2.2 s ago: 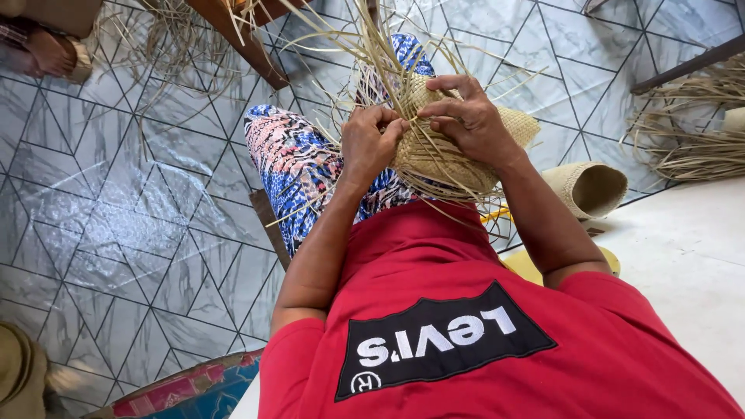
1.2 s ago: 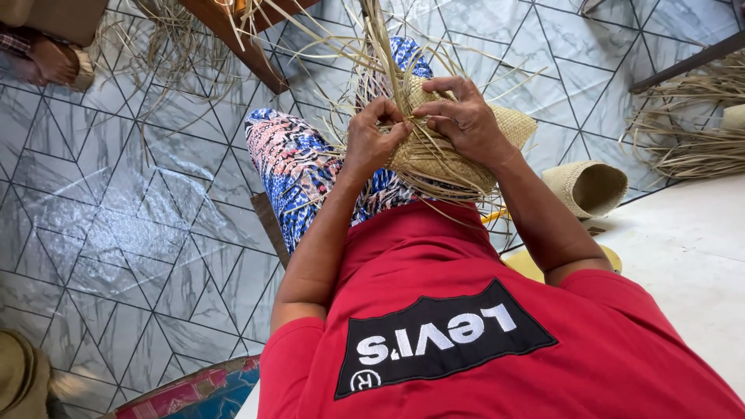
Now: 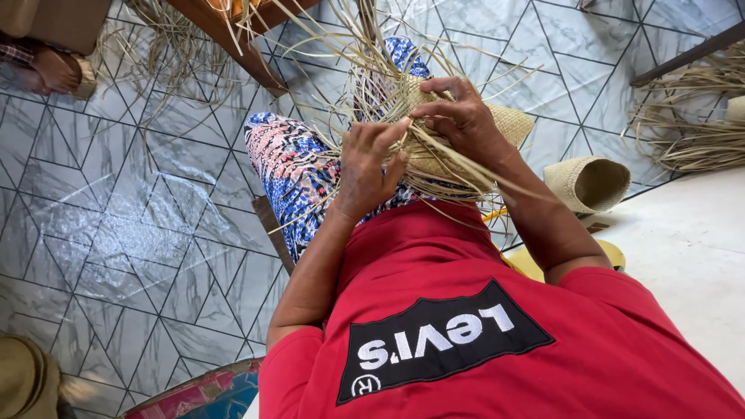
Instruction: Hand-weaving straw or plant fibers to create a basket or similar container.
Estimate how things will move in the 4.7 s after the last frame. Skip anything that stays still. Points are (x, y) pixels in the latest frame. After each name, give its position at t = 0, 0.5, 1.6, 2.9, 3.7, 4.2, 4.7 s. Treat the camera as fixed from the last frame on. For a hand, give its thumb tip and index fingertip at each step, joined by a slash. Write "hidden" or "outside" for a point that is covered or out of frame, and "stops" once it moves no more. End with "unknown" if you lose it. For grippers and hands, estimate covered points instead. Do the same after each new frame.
left hand: (406, 150)/(404, 121) (408, 121)/(406, 122) (393, 129)/(398, 82) (394, 141)/(400, 135) (396, 148)/(392, 153) (394, 151)/(387, 151) (390, 157)/(391, 159)
right hand: (426, 120)/(415, 114) (423, 121)/(415, 115) (421, 123)/(411, 116) (420, 127)/(419, 118) (421, 158)/(421, 140) (423, 150)/(419, 136) (421, 137)/(414, 127)

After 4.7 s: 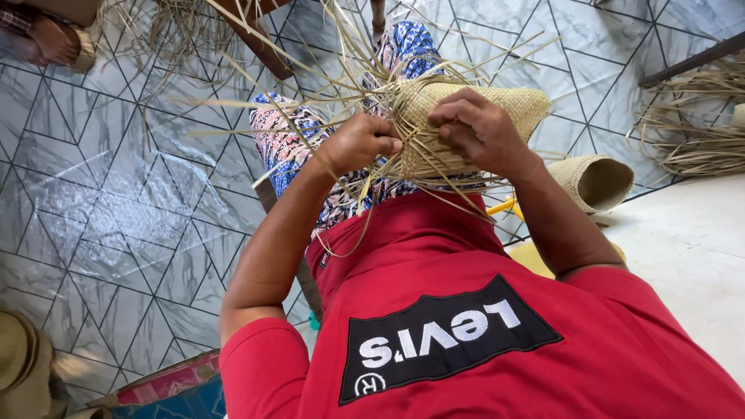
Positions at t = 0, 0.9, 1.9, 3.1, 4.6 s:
partly woven straw basket with loose strands: (460, 126) (466, 130) (451, 128) (464, 124) (488, 102)
left hand: (400, 146)/(402, 148) (425, 138)/(416, 137) (400, 149)/(396, 148) (411, 142)/(414, 140) (454, 121)/(431, 135)
right hand: (437, 126)/(430, 116) (450, 92)/(458, 70) (439, 135)/(426, 129) (434, 127)/(438, 132) (480, 90)/(487, 83)

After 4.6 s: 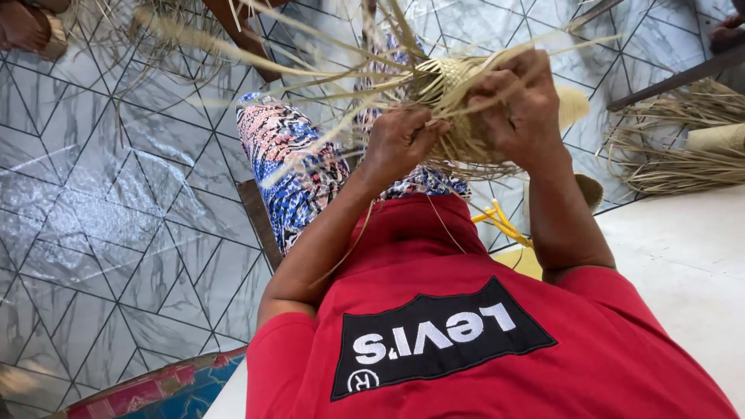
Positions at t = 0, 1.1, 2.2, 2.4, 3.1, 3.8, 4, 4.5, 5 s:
partly woven straw basket with loose strands: (480, 108) (456, 120) (463, 125) (463, 125) (464, 135) (465, 124) (469, 124) (478, 126) (477, 127)
left hand: (447, 124)/(424, 138) (315, 136)/(304, 122) (309, 109)/(308, 104) (431, 126)/(413, 119) (411, 133)/(412, 133) (410, 131)/(413, 134) (410, 130)/(414, 135) (420, 135)/(422, 139) (425, 136)/(425, 140)
right hand: (474, 96)/(480, 90) (450, 106)/(455, 67) (443, 107)/(457, 72) (441, 112)/(456, 73) (444, 117)/(461, 75) (452, 118)/(448, 109) (456, 124)/(451, 121) (437, 164)/(436, 169) (435, 121)/(432, 131)

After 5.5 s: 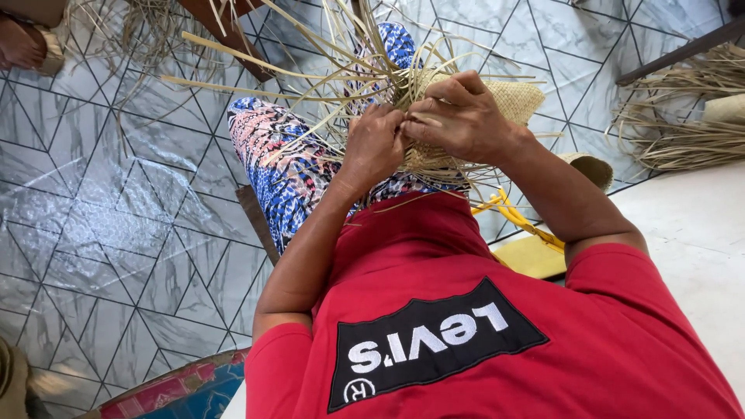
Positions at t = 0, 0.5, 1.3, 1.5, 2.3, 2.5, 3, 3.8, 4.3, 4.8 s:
partly woven straw basket with loose strands: (463, 121) (461, 120) (461, 123) (459, 125) (458, 129) (458, 129) (457, 129) (465, 136) stops
left hand: (404, 126)/(402, 131) (404, 127)/(406, 130) (415, 140)/(403, 134) (408, 135)/(400, 140) (409, 137)/(406, 149) (405, 144)/(411, 148) (418, 141)/(414, 154) (425, 127)/(422, 127) (417, 118)/(421, 117) (430, 138)/(431, 135)
right hand: (405, 120)/(405, 124) (423, 126)/(429, 121) (423, 123)/(430, 123) (422, 120)/(431, 120) (426, 124)/(432, 120) (427, 127)/(435, 124) (428, 128)/(433, 125) (440, 120)/(450, 115) stops

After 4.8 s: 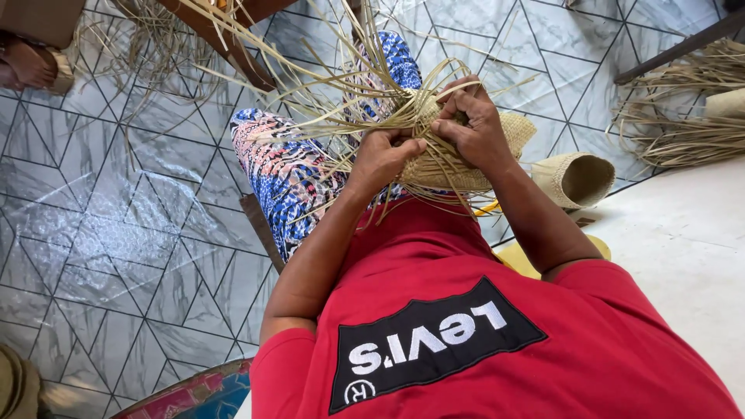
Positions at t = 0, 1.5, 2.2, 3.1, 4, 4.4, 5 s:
left hand: (425, 142)/(426, 138) (408, 146)/(406, 143) (409, 145)/(408, 149) (406, 144)/(409, 147) (412, 142)/(414, 142) (416, 142)/(417, 142) (417, 135)/(418, 134)
right hand: (432, 124)/(443, 122) (433, 131)/(440, 129) (432, 130)/(441, 127) (432, 128)/(443, 126) (501, 90)/(519, 36) (424, 128)/(420, 122) (412, 121)/(416, 121)

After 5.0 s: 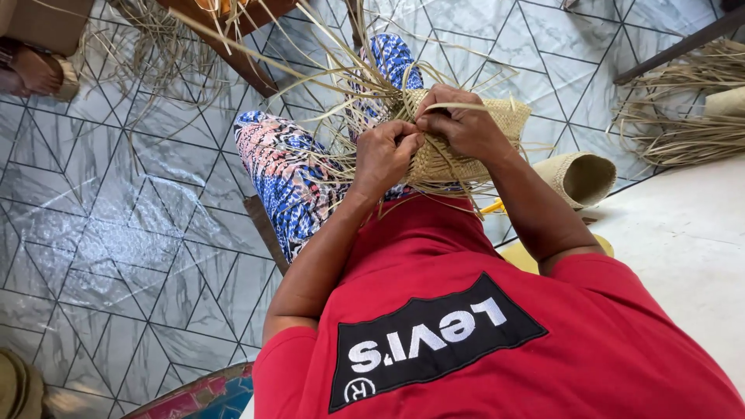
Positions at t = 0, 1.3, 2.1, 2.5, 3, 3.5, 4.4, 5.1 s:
partly woven straw basket with loose strands: (456, 135) (459, 134) (458, 133) (457, 134) (453, 130) (456, 136) (456, 137) (462, 120)
left hand: (420, 134)/(421, 133) (407, 137)/(410, 137) (413, 139)/(410, 141) (411, 144)/(410, 140) (407, 144)/(410, 144) (405, 143)/(405, 152) (411, 142)/(406, 146) (412, 129)/(408, 131)
right hand: (415, 120)/(419, 120) (427, 147)/(439, 143) (426, 123)/(425, 116) (413, 132)/(415, 119) (404, 129)/(408, 126) (403, 127)/(403, 121) (426, 134)/(434, 135) (425, 143)/(440, 138)

